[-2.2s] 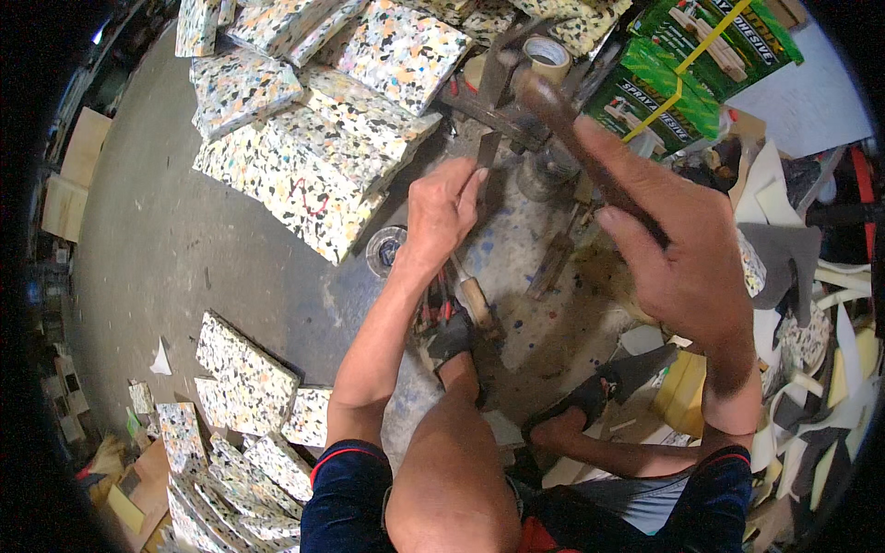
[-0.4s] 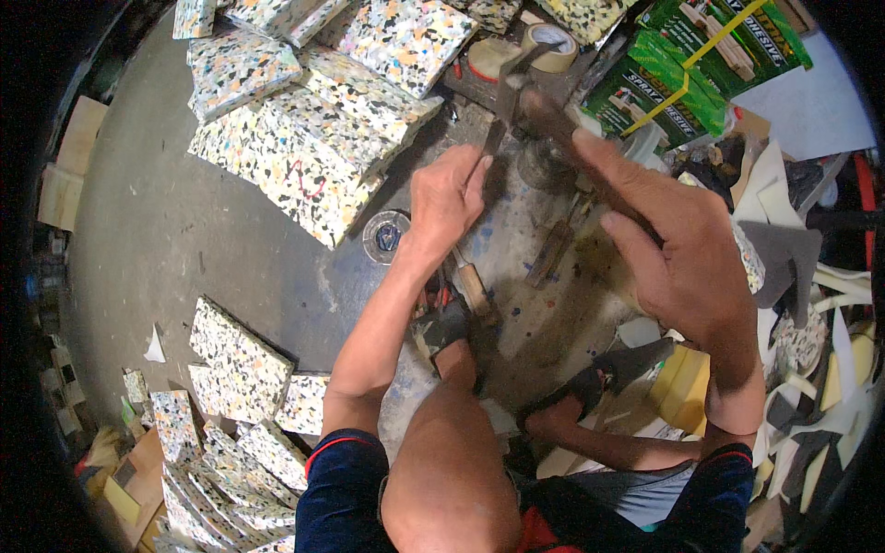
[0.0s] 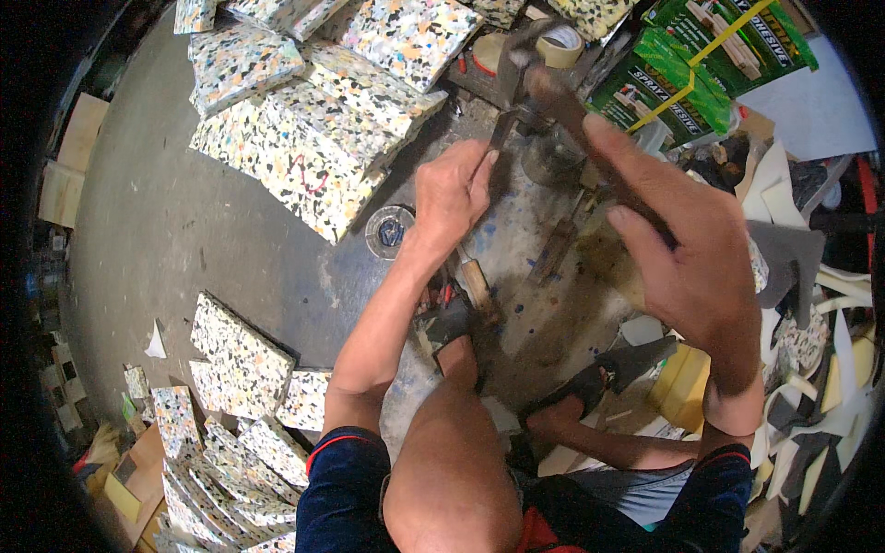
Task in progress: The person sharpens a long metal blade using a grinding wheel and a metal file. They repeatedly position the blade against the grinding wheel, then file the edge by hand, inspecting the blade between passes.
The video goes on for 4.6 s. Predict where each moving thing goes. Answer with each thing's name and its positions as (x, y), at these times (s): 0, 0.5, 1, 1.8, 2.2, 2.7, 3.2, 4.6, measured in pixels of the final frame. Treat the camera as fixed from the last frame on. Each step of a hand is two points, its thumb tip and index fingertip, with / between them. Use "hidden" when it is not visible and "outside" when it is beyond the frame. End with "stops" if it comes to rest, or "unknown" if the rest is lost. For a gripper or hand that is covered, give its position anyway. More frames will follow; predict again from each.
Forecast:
claw hammer with dark wooden handle: (574, 118) (566, 123) (598, 111) (620, 213) (571, 304) (612, 229) (574, 106) (593, 101)
long wide knife with light wooden handle: (499, 134) (494, 137) (492, 142) (450, 126) (429, 126) (462, 125) (505, 152) (505, 166)
left hand: (488, 156)/(479, 157) (485, 159)/(479, 158) (485, 160)/(478, 160) (452, 143)/(447, 143) (425, 121)/(425, 126) (458, 147)/(455, 144) (487, 174)/(484, 167) (489, 183)/(488, 175)
right hand: (635, 214)/(598, 129) (623, 217)/(583, 136) (646, 209)/(605, 118) (633, 289)/(645, 219) (568, 344)/(580, 305) (613, 272)/(619, 228) (639, 174)/(597, 105) (660, 182)/(619, 100)

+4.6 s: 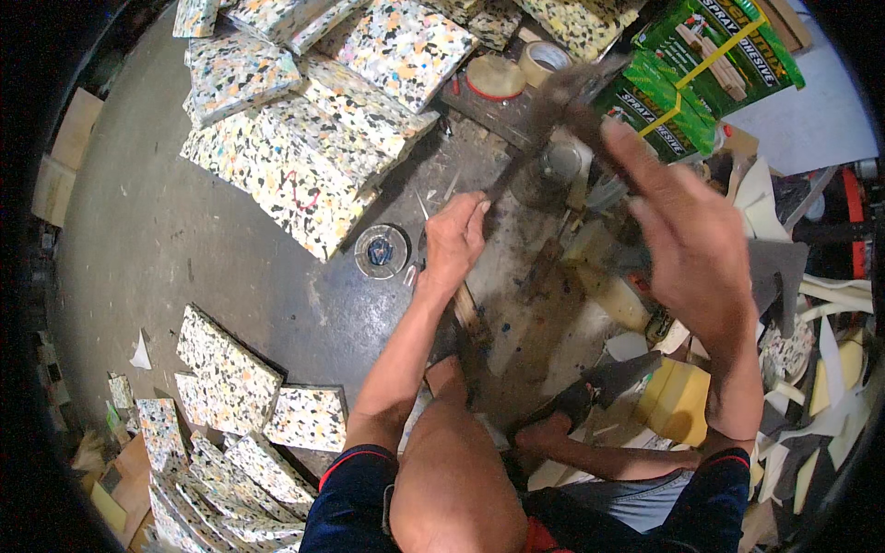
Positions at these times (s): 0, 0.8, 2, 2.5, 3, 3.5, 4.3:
claw hammer with dark wooden handle: (592, 130) (567, 161) (596, 129) (592, 133) (560, 176) (632, 126) (621, 124)
right hand: (652, 208)/(617, 130) (635, 229)/(594, 161) (653, 226)/(609, 153) (648, 229)/(607, 154) (646, 240)/(597, 174) (651, 224)/(608, 144) (653, 227)/(616, 144)

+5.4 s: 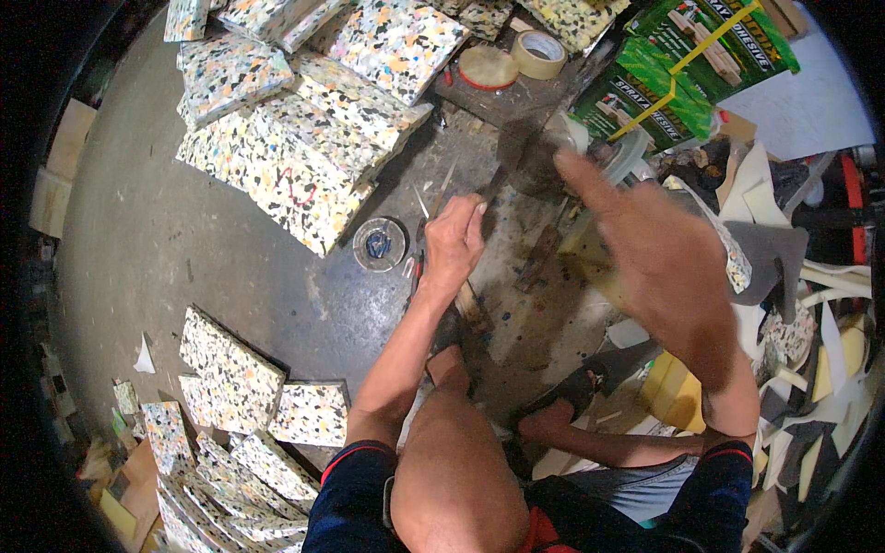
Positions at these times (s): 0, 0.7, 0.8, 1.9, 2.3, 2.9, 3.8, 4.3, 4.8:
claw hammer with dark wooden handle: (548, 159) (610, 116) (580, 120) (569, 123) (586, 303) hidden hidden hidden hidden
long wide knife with light wooden handle: (494, 185) (492, 185) (492, 183) (497, 187) (414, 168) (456, 205) (460, 224) (496, 248) (494, 256)
left hand: (478, 209)/(476, 202) (477, 213)/(477, 206) (476, 213)/(477, 206) (483, 215)/(482, 207) (418, 181)/(422, 183) (430, 186)/(437, 191) (456, 210)/(456, 229) (432, 233)/(438, 240) (419, 261)/(425, 275)
right hand: (634, 224)/(590, 157) (635, 219)/(596, 139) (633, 222)/(590, 147) (649, 215)/(608, 147) (603, 332)/(604, 292) (523, 290)/(544, 248) (519, 304)/(534, 271) (525, 306)/(501, 311) (517, 313)/(502, 317)

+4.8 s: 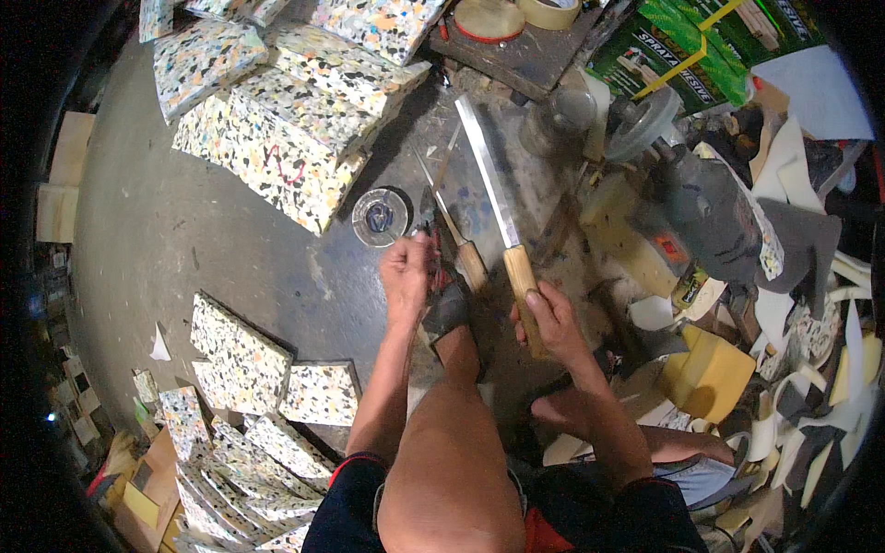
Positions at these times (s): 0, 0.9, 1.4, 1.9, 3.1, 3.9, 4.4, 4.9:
long wide knife with light wooden handle: (506, 228) (505, 245) (490, 259) (489, 263) (572, 154) (558, 121) (527, 57) (524, 70)
left hand: (422, 236)/(429, 250) (425, 230)/(440, 231) (464, 193)/(464, 197) (461, 196)/(460, 209) (479, 359)/(432, 272) (584, 409)/(566, 355) (430, 289)/(412, 271) (447, 264)/(414, 241)
right hand: (530, 293)/(515, 296) (531, 302)/(509, 301) (549, 316)/(500, 317) (550, 319)/(500, 324) (560, 259)/(584, 211) (518, 208)/(551, 171) (503, 93)/(531, 84) (469, 275)/(487, 260)

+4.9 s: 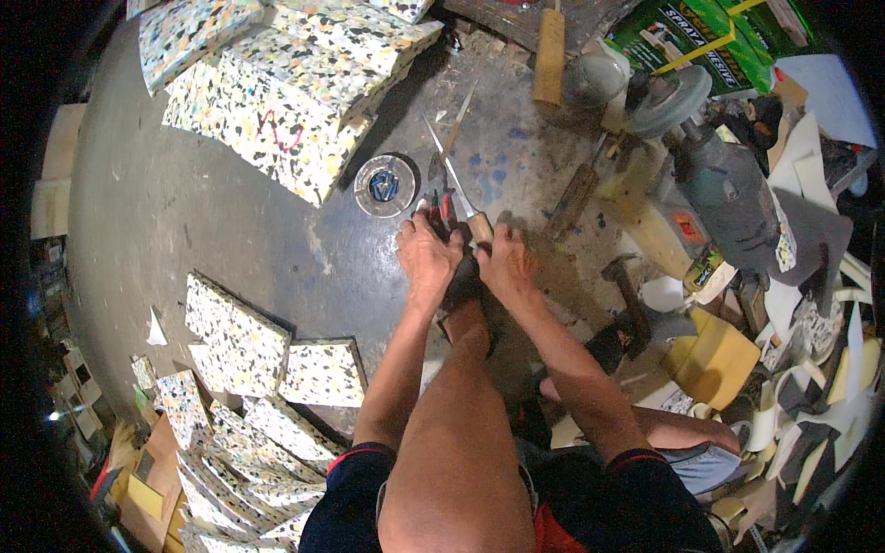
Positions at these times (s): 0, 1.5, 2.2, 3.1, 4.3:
narrow knife with short wooden handle: (466, 203) (533, 202) (507, 214) (463, 219) (466, 220)
thin bare metal blade without handle: (458, 120) (487, 155) (491, 164) stops
pliers with red and black handles: (438, 207) (527, 220) stops
left hand: (457, 236)/(422, 212) (485, 226)/(476, 219) (493, 218)/(493, 228) (440, 158)/(434, 168) (401, 156)/(416, 145)
right hand: (480, 248)/(499, 233) (544, 265)/(564, 251) (524, 270)/(528, 260) (523, 284)/(522, 276) (528, 284)/(526, 270)

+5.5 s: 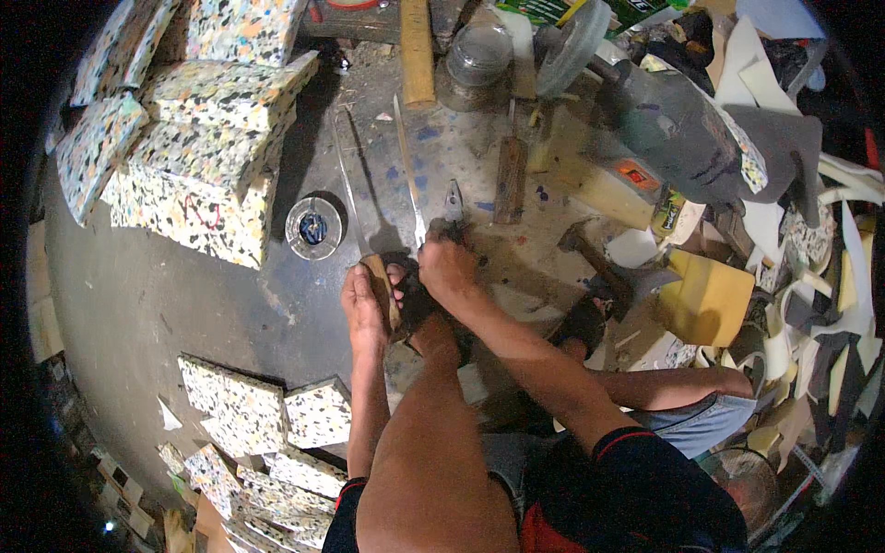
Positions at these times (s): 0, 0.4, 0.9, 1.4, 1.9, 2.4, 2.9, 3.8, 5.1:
narrow knife with short wooden handle: (361, 238) (362, 233) (369, 225) (353, 232) (350, 236) (342, 229) (423, 213) (449, 186) (449, 186)
knife with dark brown handle: (512, 152) (512, 152) (512, 152) (512, 152) (512, 152) (512, 152) (512, 152) (516, 152) (406, 236)
left hand: (359, 263)/(380, 264) (353, 263)/(378, 261) (380, 254)/(376, 253) (388, 258)/(383, 258) (380, 259)/(379, 261) (385, 247)/(386, 255) (378, 355)/(380, 358) (378, 338)/(380, 334) (410, 289)/(403, 266)
right hand: (426, 252)/(431, 251) (426, 249)/(428, 250) (423, 257)/(429, 249) (426, 252)/(433, 231) (426, 245)/(435, 226) (414, 231)/(424, 227) (476, 251)/(479, 251) (493, 199)/(518, 190) (432, 220)/(438, 206)

